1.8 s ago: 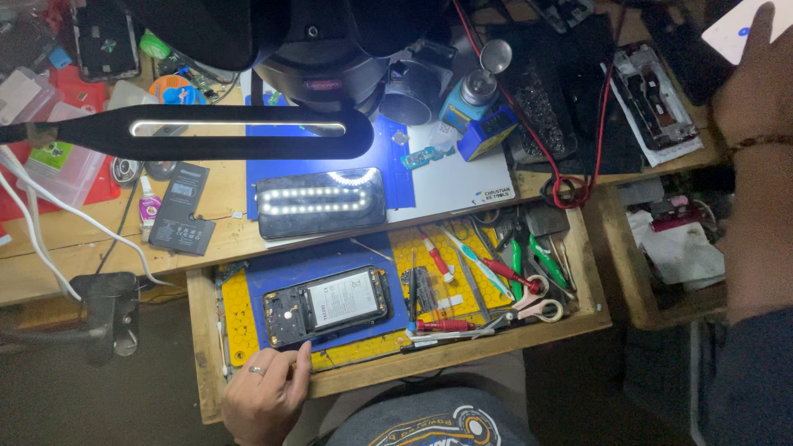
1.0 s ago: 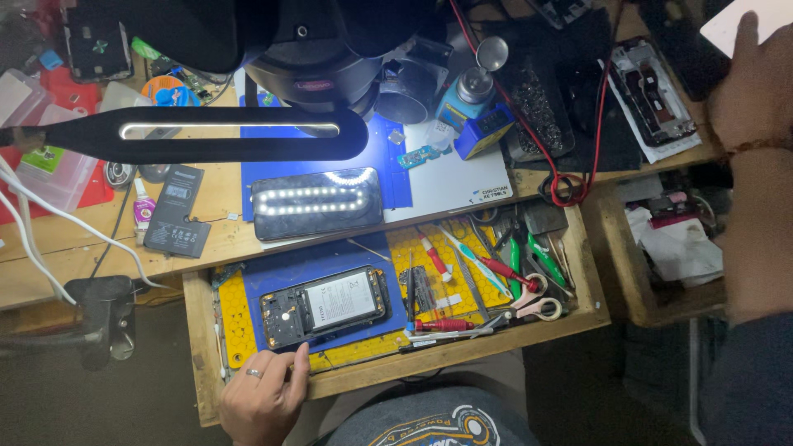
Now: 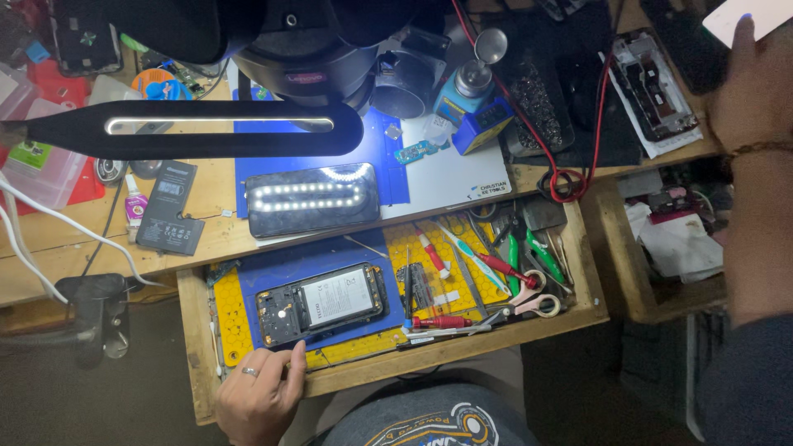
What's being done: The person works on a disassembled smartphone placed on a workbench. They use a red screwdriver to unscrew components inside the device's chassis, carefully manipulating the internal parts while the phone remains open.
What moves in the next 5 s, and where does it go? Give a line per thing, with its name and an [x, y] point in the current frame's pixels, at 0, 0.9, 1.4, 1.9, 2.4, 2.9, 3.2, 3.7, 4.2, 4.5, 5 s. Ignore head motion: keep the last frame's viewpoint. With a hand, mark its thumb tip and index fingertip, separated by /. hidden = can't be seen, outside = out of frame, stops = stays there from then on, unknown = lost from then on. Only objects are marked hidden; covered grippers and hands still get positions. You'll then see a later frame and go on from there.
black smartphone with glossy screen: [312, 199] [312, 199] [312, 199] [312, 199] [258, 228] [265, 241] [291, 234] [287, 231] [300, 224] stops
open phone chassis with silver battery: [320, 304] [320, 304] [320, 304] [320, 304] [320, 304] [320, 304] [320, 304] [290, 345] [299, 352] stops
bunch of small dark metal tools: [415, 287] [415, 287] [415, 287] [415, 287] [415, 287] [415, 287] [415, 287] [415, 287] [415, 287] [409, 304] [406, 315]
left hand: [300, 345]/[291, 360] [310, 330]/[298, 343] [284, 327]/[282, 320] [267, 304]/[240, 242] [248, 280]/[197, 215] [238, 291]/[203, 224] [271, 377]/[247, 321] [283, 383]/[267, 319] [286, 388]/[274, 325] stops
right hand: [732, 84]/[758, 29] [713, 123]/[732, 101] [413, 297]/[413, 285] [308, 311]/[282, 230] [303, 261]/[283, 178] [297, 279]/[271, 201] [307, 275]/[291, 196] [300, 276]/[274, 193] [349, 275]/[347, 249] [382, 326]/[391, 304] [400, 333]/[398, 312]

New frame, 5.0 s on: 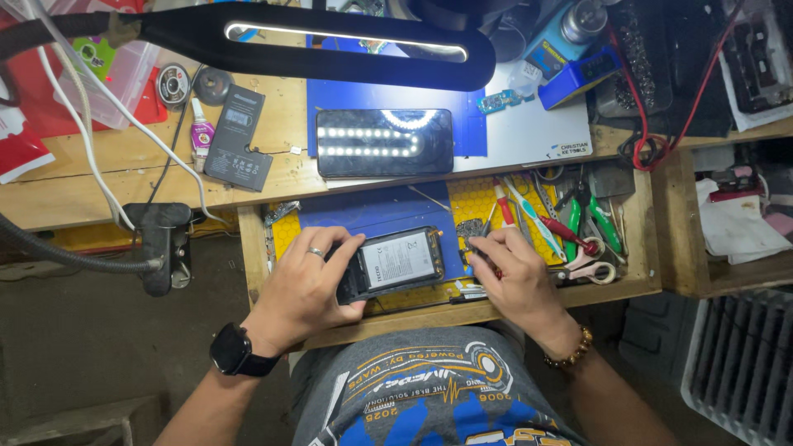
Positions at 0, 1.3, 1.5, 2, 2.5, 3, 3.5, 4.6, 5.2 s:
black smartphone with glossy screen: [384, 142] [384, 142] [384, 142] [384, 142] [381, 135] [381, 146] [370, 229] [378, 221] [372, 226]
open phone chassis with silver battery: [385, 264] [373, 282] [374, 281] [371, 287] stops
cotton swab: [429, 197] [429, 197] [412, 202] [462, 221] [462, 218] [462, 218] hidden hidden hidden
bunch of small dark metal tools: [475, 245] hidden hidden [452, 260] [452, 260] [452, 260] hidden hidden hidden
left hand: [358, 301]/[359, 237] [347, 318]/[348, 254] [348, 321]/[349, 252] [347, 319]/[347, 262] [332, 198]/[304, 106] [331, 193]/[320, 103] [327, 272]/[311, 211] [323, 255]/[310, 211] [302, 218]/[302, 199]
right hand: [472, 260]/[473, 240] [465, 223]/[465, 209] [430, 221]/[431, 209] [478, 228]/[483, 226] [422, 175]/[419, 102] [411, 184]/[394, 114] [397, 257]/[385, 208] [406, 242]/[403, 199] [417, 196]/[421, 182]

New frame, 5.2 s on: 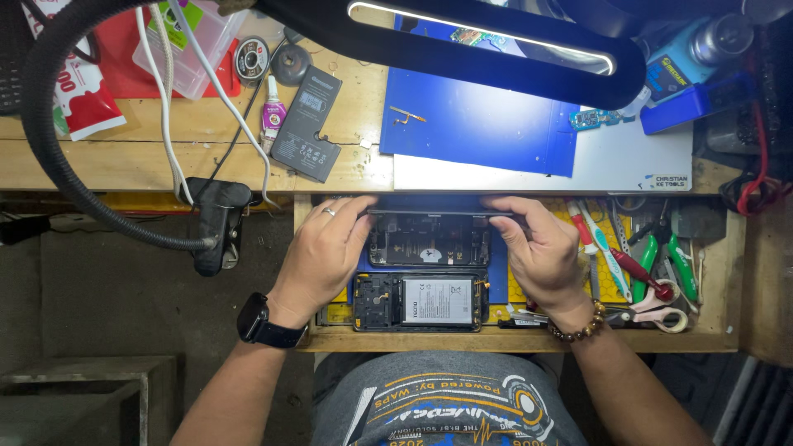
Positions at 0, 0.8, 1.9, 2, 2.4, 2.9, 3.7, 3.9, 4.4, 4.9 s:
left hand: [368, 220]/[371, 200] [373, 206]/[364, 204] [373, 210]/[367, 203] [373, 212]/[366, 204] [374, 214]/[365, 202] [431, 281]/[448, 260] [447, 272]/[462, 253] [447, 271]/[462, 253] [447, 271]/[463, 251] [448, 259]/[464, 232]
right hand: [492, 217]/[498, 202] [504, 205]/[513, 202] [503, 205]/[513, 200] [501, 206]/[512, 201] [502, 206]/[512, 199] [502, 205]/[513, 198] [505, 206]/[514, 199] [505, 206]/[514, 199] [504, 206]/[514, 199] [507, 213]/[516, 207]

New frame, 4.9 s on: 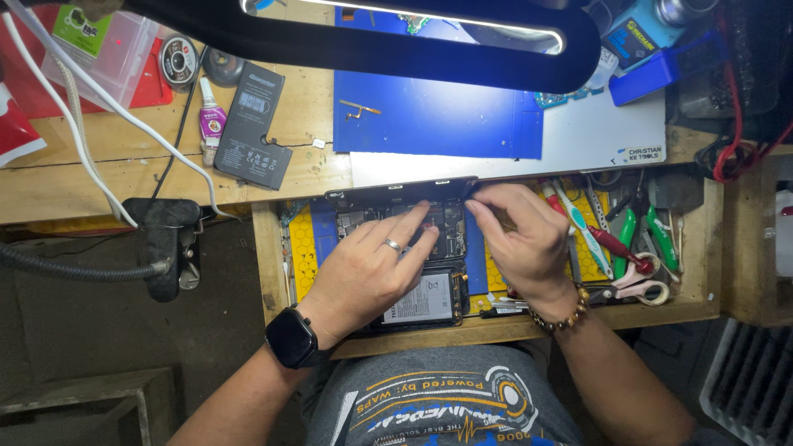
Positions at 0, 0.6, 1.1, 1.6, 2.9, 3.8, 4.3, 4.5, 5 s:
left hand: [413, 258]/[427, 228] [416, 259]/[429, 227] [412, 264]/[425, 242] [411, 262]/[426, 245] [408, 266]/[427, 238] [358, 242]/[370, 220] [351, 261]/[358, 240] [355, 276]/[359, 256] [361, 281]/[356, 254]
right hand: [471, 203]/[479, 196] [465, 256]/[455, 235] [465, 256]/[455, 235] [466, 254]/[456, 235] [466, 258]/[455, 233] [467, 260]/[453, 242] stops

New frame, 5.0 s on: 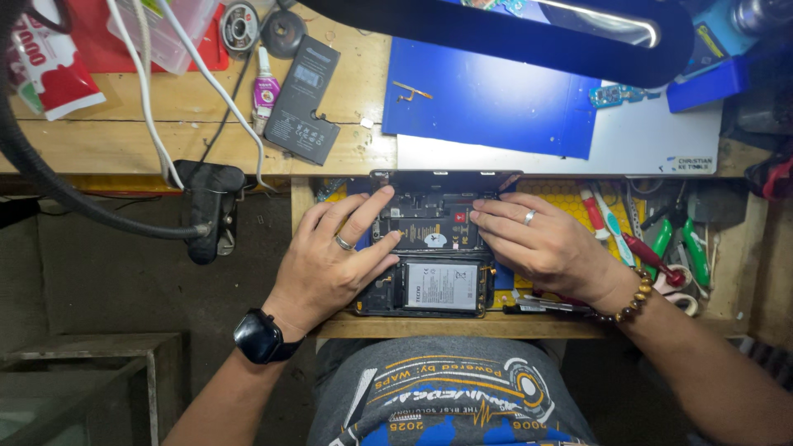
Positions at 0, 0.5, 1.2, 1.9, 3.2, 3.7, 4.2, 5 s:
left hand: [393, 262]/[391, 235] [397, 260]/[414, 241] [440, 247]/[456, 219] [434, 233]/[441, 186] [459, 235]/[461, 187] [475, 233]/[477, 218] [482, 239]/[482, 227] [479, 244]/[479, 222]
right hand: [497, 251]/[489, 236] [501, 251]/[488, 233] [497, 245]/[488, 228] [639, 87]/[655, 99] [507, 232]/[499, 234] [497, 230]/[486, 230] [508, 229]/[500, 218] [506, 230]/[502, 218]

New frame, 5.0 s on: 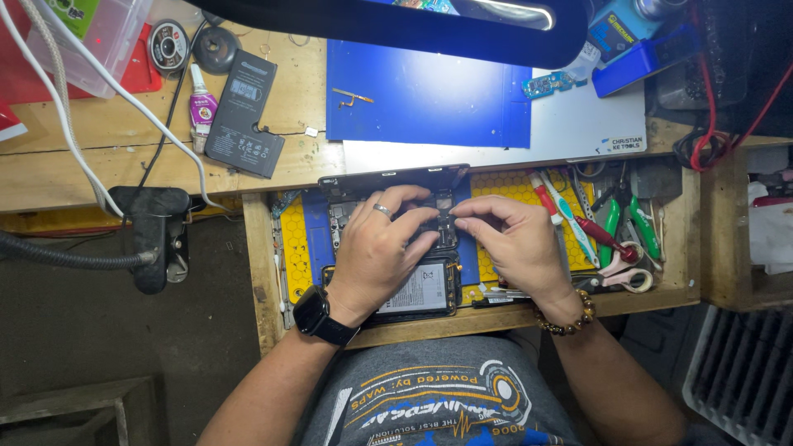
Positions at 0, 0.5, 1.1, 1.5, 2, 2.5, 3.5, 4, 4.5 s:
left hand: [434, 238]/[431, 217] [432, 236]/[431, 215] [427, 240]/[432, 219] [427, 241]/[429, 221] [417, 241]/[436, 217] stops
right hand: [461, 222]/[456, 210] [457, 221]/[458, 209] [446, 223]/[444, 210] [462, 235]/[459, 220] [460, 245]/[454, 219] [459, 244]/[452, 220] [459, 246]/[451, 218] [458, 244]/[450, 218] [457, 233]/[455, 213]

